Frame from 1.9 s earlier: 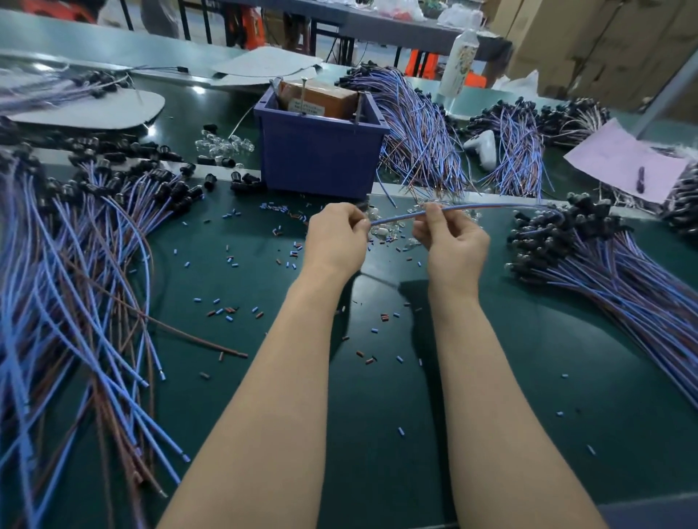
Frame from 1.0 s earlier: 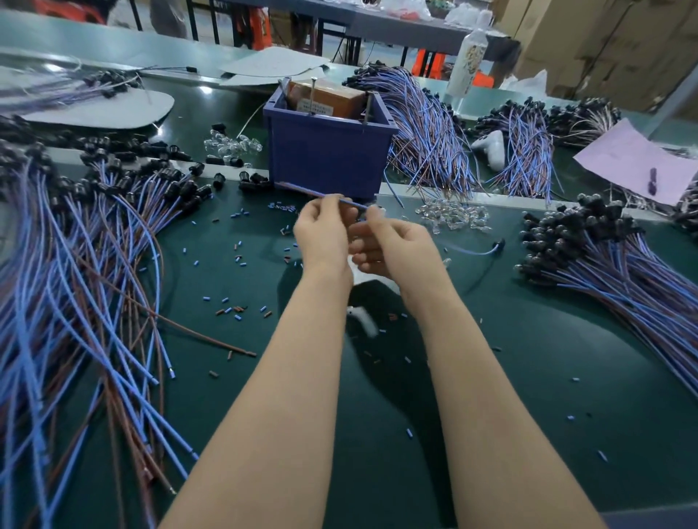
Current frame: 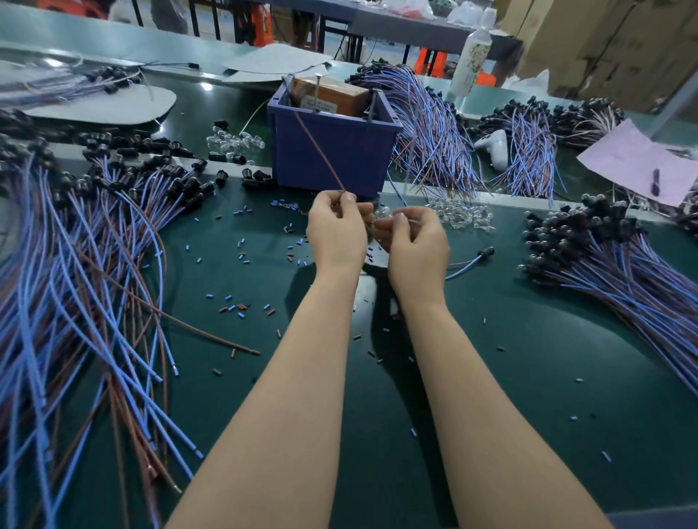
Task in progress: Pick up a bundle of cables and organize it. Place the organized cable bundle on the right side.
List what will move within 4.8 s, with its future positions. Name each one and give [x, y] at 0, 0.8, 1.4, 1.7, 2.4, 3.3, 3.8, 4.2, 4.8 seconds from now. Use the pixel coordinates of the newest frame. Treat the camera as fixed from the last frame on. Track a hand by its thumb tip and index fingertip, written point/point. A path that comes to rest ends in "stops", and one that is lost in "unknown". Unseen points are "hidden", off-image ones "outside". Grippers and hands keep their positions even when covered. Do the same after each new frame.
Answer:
blue and brown cable with black lamp socket: [382, 235] [376, 244] [375, 244] [374, 247] [695, 193] [668, 300] hidden hidden hidden
left hand: [344, 196]/[355, 198] [339, 199]/[333, 172] [341, 198]/[337, 172] [348, 199]/[354, 188] [546, 186]/[563, 251] [610, 266]/[634, 268] [249, 162]/[253, 147] [70, 163]/[70, 154] [389, 184]/[394, 201]
right hand: [399, 218]/[393, 215] [386, 220]/[380, 202] [384, 218]/[375, 199] [382, 219]/[369, 208] [687, 168]/[644, 173] [667, 303]/[655, 294] [286, 211]/[279, 210] unknown

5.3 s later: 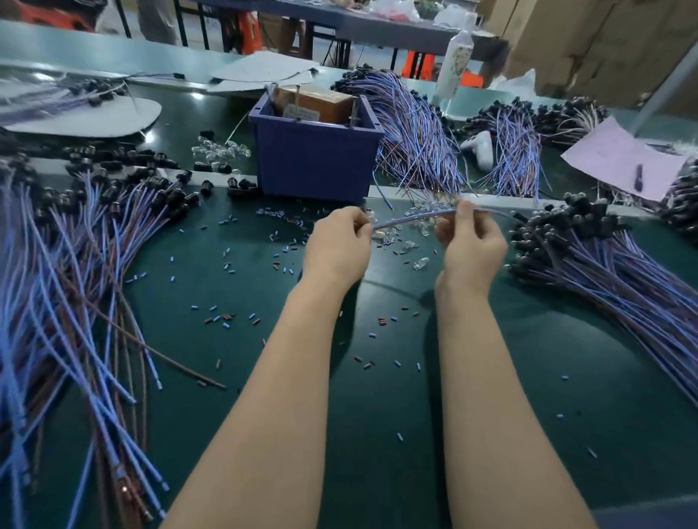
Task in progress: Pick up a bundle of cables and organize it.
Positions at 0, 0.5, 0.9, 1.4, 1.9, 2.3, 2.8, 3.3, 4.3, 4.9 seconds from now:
blue and brown cable with black lamp socket: [471, 209] [474, 212] [498, 223] [409, 222] [367, 231] [370, 240] [364, 244] [362, 234] stops
left hand: [367, 220]/[371, 226] [357, 221]/[359, 228] [312, 209]/[319, 213] [358, 201]/[370, 210] [348, 199]/[356, 206] [343, 197]/[350, 204] [341, 200]/[351, 203] [346, 200]/[356, 203] [342, 198]/[350, 201] [340, 198]/[350, 201]
right hand: [462, 200]/[453, 202] [443, 205]/[433, 211] [471, 208]/[464, 214] [378, 212]/[368, 225] [369, 220]/[359, 223] [391, 211]/[381, 214] [375, 217]/[367, 216] [368, 221]/[360, 222] [365, 223]/[357, 222] [363, 223]/[354, 222]

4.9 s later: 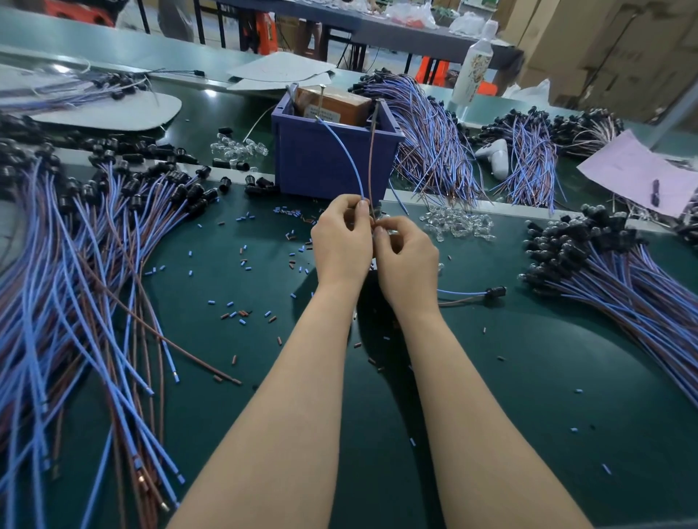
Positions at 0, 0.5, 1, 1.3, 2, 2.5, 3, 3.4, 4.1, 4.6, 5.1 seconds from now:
blue and brown cable with black lamp socket: [374, 236] [374, 236] [299, 223] [272, 228] [268, 269] [267, 269] [248, 279] [247, 280] [267, 254] [268, 261] [267, 262]
left hand: [359, 200]/[368, 204] [363, 202]/[370, 203] [245, 178]/[235, 173] [354, 174]/[348, 148] [390, 234]/[393, 237] [389, 232]/[389, 240] [364, 217]/[362, 218] [366, 223]/[360, 221] [385, 229]/[397, 219] [382, 232]/[391, 226] [387, 231]/[395, 225]
right hand: [380, 227]/[371, 225] [380, 228]/[369, 225] [384, 252]/[386, 248] [382, 253]/[377, 246] [402, 220]/[396, 236] [401, 216]/[397, 233] [410, 222]/[404, 219] [411, 231]/[412, 227] [413, 214]/[410, 205] [402, 220]/[399, 216] [404, 226]/[400, 221]

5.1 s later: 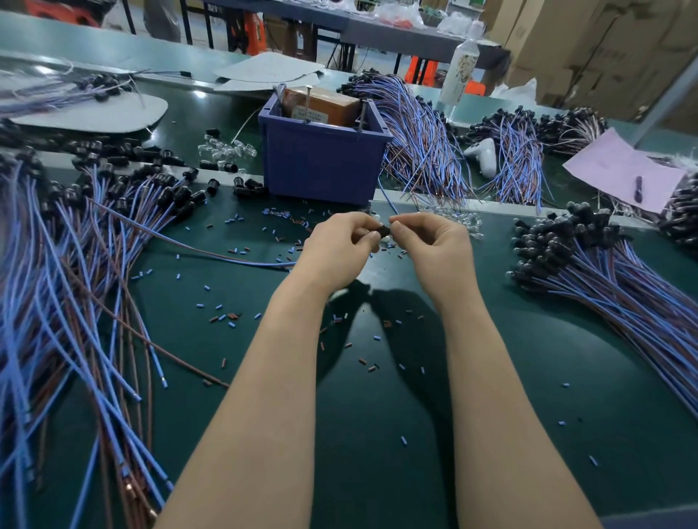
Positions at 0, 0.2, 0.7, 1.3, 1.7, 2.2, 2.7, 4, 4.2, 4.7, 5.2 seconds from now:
blue and brown cable with black lamp socket: [256, 264] [255, 265] [256, 273] [255, 271] [258, 269] [254, 215] [254, 213] [263, 250] [265, 252] [301, 235] [329, 186]
small clear bulb: [390, 229] [387, 231] hidden hidden hidden [403, 207] [384, 200] [391, 223] hidden hidden hidden
left hand: [376, 231]/[384, 225] [375, 233]/[383, 232] [383, 238]/[387, 237] [387, 236]/[385, 240] [386, 232]/[382, 237] [365, 212]/[378, 198] [361, 216]/[377, 200] [378, 228]/[385, 222] [379, 227]/[386, 224] [409, 192]/[391, 222] [338, 174]/[353, 181]
right hand: [393, 226]/[388, 221] [390, 230]/[383, 225] [396, 227]/[393, 227] [389, 225]/[383, 233] [398, 215]/[389, 229] [410, 208]/[409, 202] [392, 207]/[389, 196] [391, 226]/[386, 216] [396, 218]/[392, 219] [437, 206]/[438, 204] [495, 240]/[484, 252]

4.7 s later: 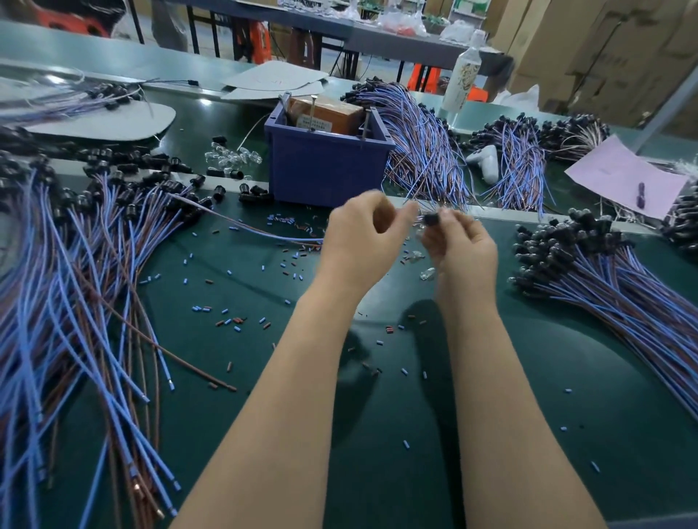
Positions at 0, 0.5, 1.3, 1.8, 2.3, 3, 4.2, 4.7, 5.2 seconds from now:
blue and brown cable with black lamp socket: [305, 241] [333, 193] [370, 236] [388, 268] [377, 259] [388, 256] [374, 257] stops
small clear bulb: hidden hidden [486, 310] [486, 308] [489, 309] [509, 319] stops
left hand: [411, 199]/[393, 229] [341, 182]/[357, 189] [354, 216]/[368, 222] [348, 220]/[358, 229] [366, 229]/[372, 240] [379, 229]/[385, 247] [348, 209]/[349, 194] stops
right hand: [439, 213]/[440, 211] [496, 246]/[486, 258] [371, 232]/[363, 230] [422, 224]/[413, 218] [387, 234]/[376, 232] [393, 223]/[395, 257] [386, 220]/[378, 204] [399, 218]/[394, 201] [388, 221]/[380, 204]

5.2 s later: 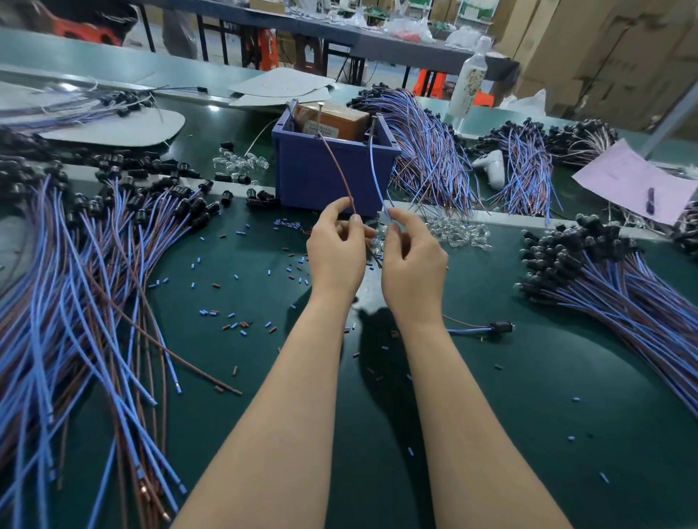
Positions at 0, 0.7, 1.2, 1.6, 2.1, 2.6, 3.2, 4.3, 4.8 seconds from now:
blue and brown cable with black lamp socket: [378, 262] [378, 261] [377, 262] [377, 262] [376, 262] [379, 261] [374, 259] [382, 248] outside
left hand: [353, 213]/[352, 198] [352, 211]/[350, 196] [352, 212]/[352, 196] [351, 213]/[352, 198] [353, 214]/[355, 200] [346, 204]/[352, 209] [350, 207]/[358, 210] [372, 198]/[380, 198] [602, 198]/[624, 271]
right hand: [393, 226]/[385, 209] [388, 226]/[382, 209] [388, 227]/[381, 210] [387, 227]/[379, 210] [386, 228]/[379, 213] [399, 224]/[388, 217] [387, 225]/[379, 218] [379, 221]/[369, 222] outside

